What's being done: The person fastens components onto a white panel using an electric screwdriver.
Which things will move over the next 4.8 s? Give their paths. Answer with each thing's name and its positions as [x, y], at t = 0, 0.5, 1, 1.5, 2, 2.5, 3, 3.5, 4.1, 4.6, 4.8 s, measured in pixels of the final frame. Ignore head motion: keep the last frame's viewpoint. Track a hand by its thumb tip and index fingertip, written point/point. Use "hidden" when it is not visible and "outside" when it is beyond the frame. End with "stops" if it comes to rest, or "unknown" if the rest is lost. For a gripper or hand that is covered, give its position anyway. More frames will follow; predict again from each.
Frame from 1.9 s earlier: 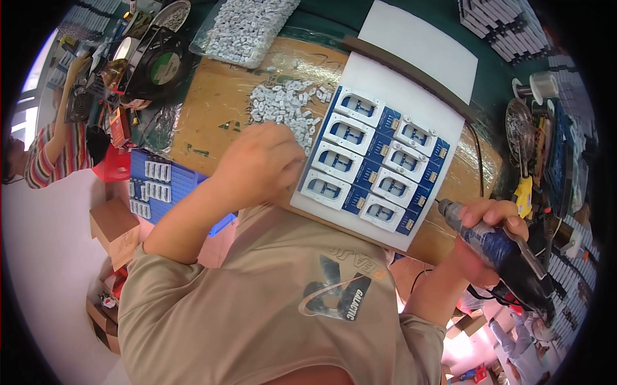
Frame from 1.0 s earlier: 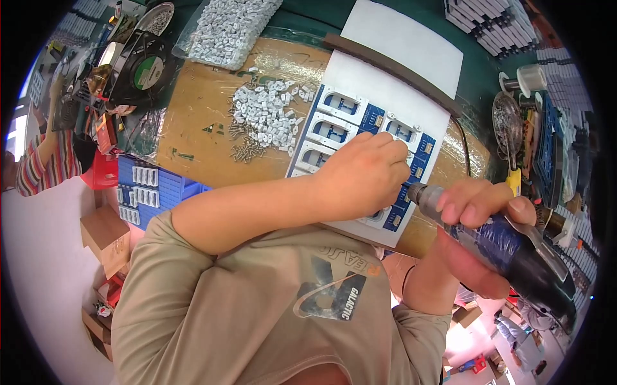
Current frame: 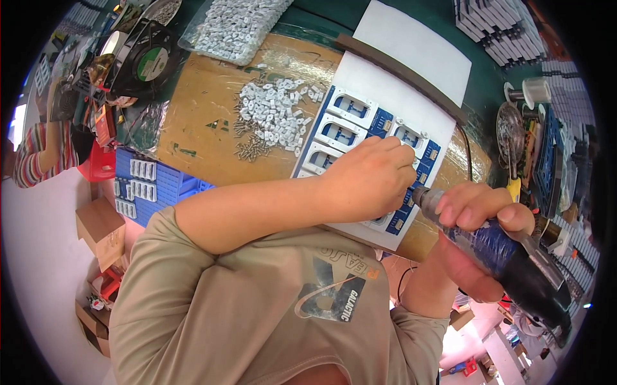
blue and black electric screwdriver: [501, 256] [494, 248] [502, 248] [494, 240] [493, 240] [493, 241] [493, 242] [502, 262] [486, 248] [470, 243] [467, 241]
small white plastic clip: hidden hidden hidden hidden [279, 167] [280, 168] hidden hidden [387, 177] hidden hidden
left hand: [399, 195]/[401, 185] [400, 192]/[401, 185] [319, 154]/[323, 144] [278, 164]/[279, 154] [273, 171]/[274, 161] [273, 166]/[274, 157] [277, 173]/[277, 168] [285, 177]/[288, 171] [371, 180]/[373, 175] stops
right hand: [480, 325]/[512, 212] [473, 310]/[505, 202] [500, 300]/[531, 211] [493, 286]/[513, 205] [490, 288]/[513, 205] [492, 288]/[515, 204] [491, 292]/[515, 206] [498, 320]/[535, 233] [478, 333]/[520, 199] [449, 319]/[480, 190] [442, 306]/[470, 186]

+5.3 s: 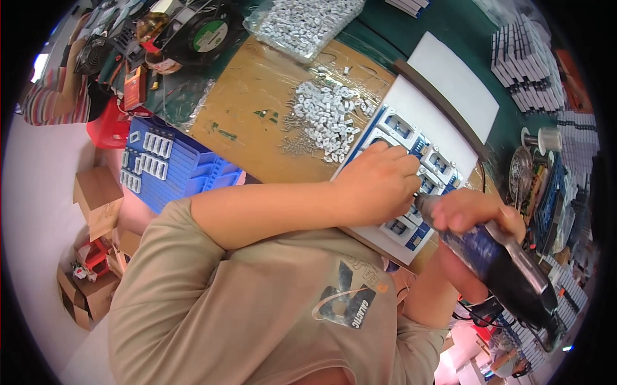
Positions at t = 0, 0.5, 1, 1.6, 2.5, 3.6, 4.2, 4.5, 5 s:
blue and black electric screwdriver: [490, 258] [505, 274] [499, 269] [501, 268] [501, 266] [501, 270] [496, 295] [493, 291] [491, 288]
left hand: [405, 200]/[407, 192] [323, 167]/[320, 157] [321, 161]/[321, 158] [323, 166]/[329, 160] [322, 171]/[331, 160] [328, 165]/[332, 160] [394, 218]/[400, 215] [402, 223]/[401, 218] [404, 218]/[402, 215]
right hand: [469, 322]/[512, 210] [503, 315]/[531, 250] [496, 308]/[520, 243] [495, 305]/[519, 240] [495, 304]/[520, 237] [492, 311]/[520, 244] [475, 348]/[520, 269] [469, 345]/[515, 261] [469, 337]/[505, 249]

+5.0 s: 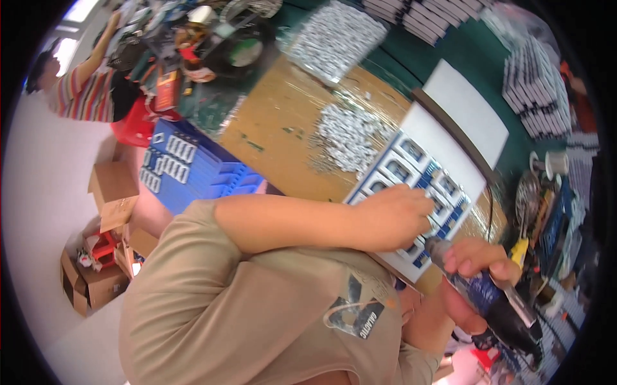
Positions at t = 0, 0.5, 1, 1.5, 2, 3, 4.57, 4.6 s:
blue and black electric screwdriver: [488, 299] [490, 294] [487, 296] [484, 297] [480, 291] [506, 286] [498, 286] [498, 286]
left hand: [412, 236]/[410, 233] [410, 234]/[413, 232] [410, 234]/[412, 232] [410, 234]/[411, 231] [409, 234]/[411, 230] [348, 180]/[353, 174] [335, 191]/[347, 183] [335, 190]/[346, 183]

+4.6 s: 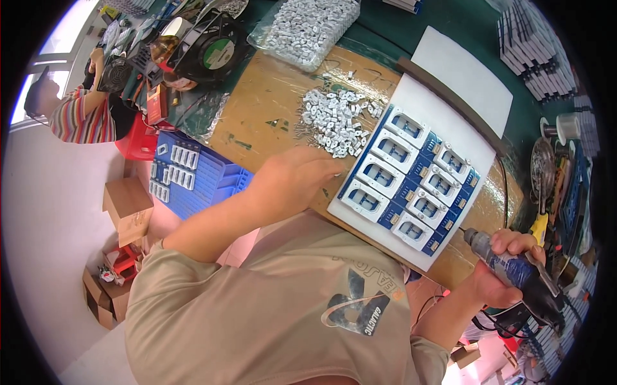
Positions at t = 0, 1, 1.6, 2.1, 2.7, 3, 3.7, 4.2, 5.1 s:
blue and black electric screwdriver: [518, 272] [514, 300] [484, 302] [474, 297] [461, 297] [469, 305] [512, 278] [512, 279] hidden
left hand: [327, 179]/[337, 170] [346, 185]/[350, 178] [399, 222]/[406, 216] [402, 225]/[408, 217] [401, 231]/[409, 217] [403, 225]/[405, 216] [333, 177]/[335, 170] [323, 179]/[327, 168] [320, 175]/[323, 167]
right hand: [514, 314]/[542, 244] [495, 347]/[544, 277] [456, 374]/[519, 272] [439, 368]/[498, 258] [428, 358]/[477, 254] [443, 371]/[504, 272] [500, 328]/[538, 251] [501, 327]/[539, 251] unknown

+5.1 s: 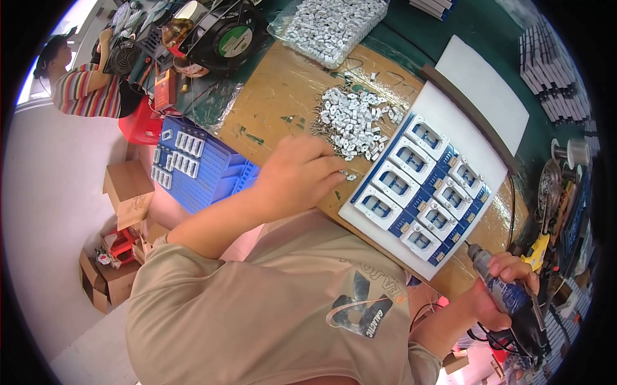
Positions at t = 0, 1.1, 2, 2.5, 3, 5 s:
blue and black electric screwdriver: hidden [513, 296] [510, 299] [504, 331] [497, 329] [489, 329]
left hand: [335, 176]/[339, 169] [332, 174]/[331, 169] [333, 178]/[341, 172] [410, 234]/[417, 232] [435, 244]/[435, 239] unknown

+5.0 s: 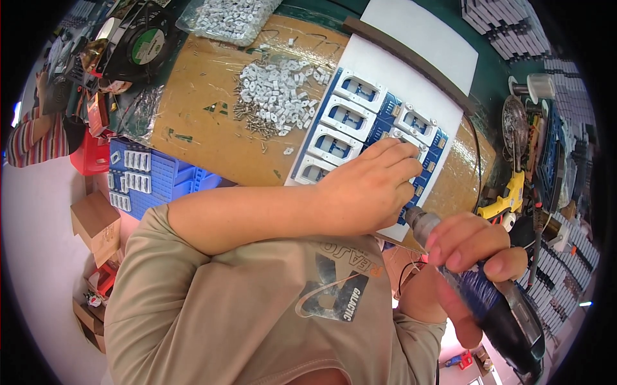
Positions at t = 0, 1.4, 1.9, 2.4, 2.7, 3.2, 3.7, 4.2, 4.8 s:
blue and black electric screwdriver: [477, 290] [523, 247] [512, 233] [517, 222] [514, 223] [510, 225] [506, 227] stops
right hand: [448, 357]/[498, 264] [505, 301]/[539, 211] [494, 268]/[512, 183] [499, 251]/[509, 168] [500, 255]/[526, 182] [500, 263]/[524, 183] [498, 273]/[524, 192] [498, 271]/[524, 188] [494, 277]/[525, 193]

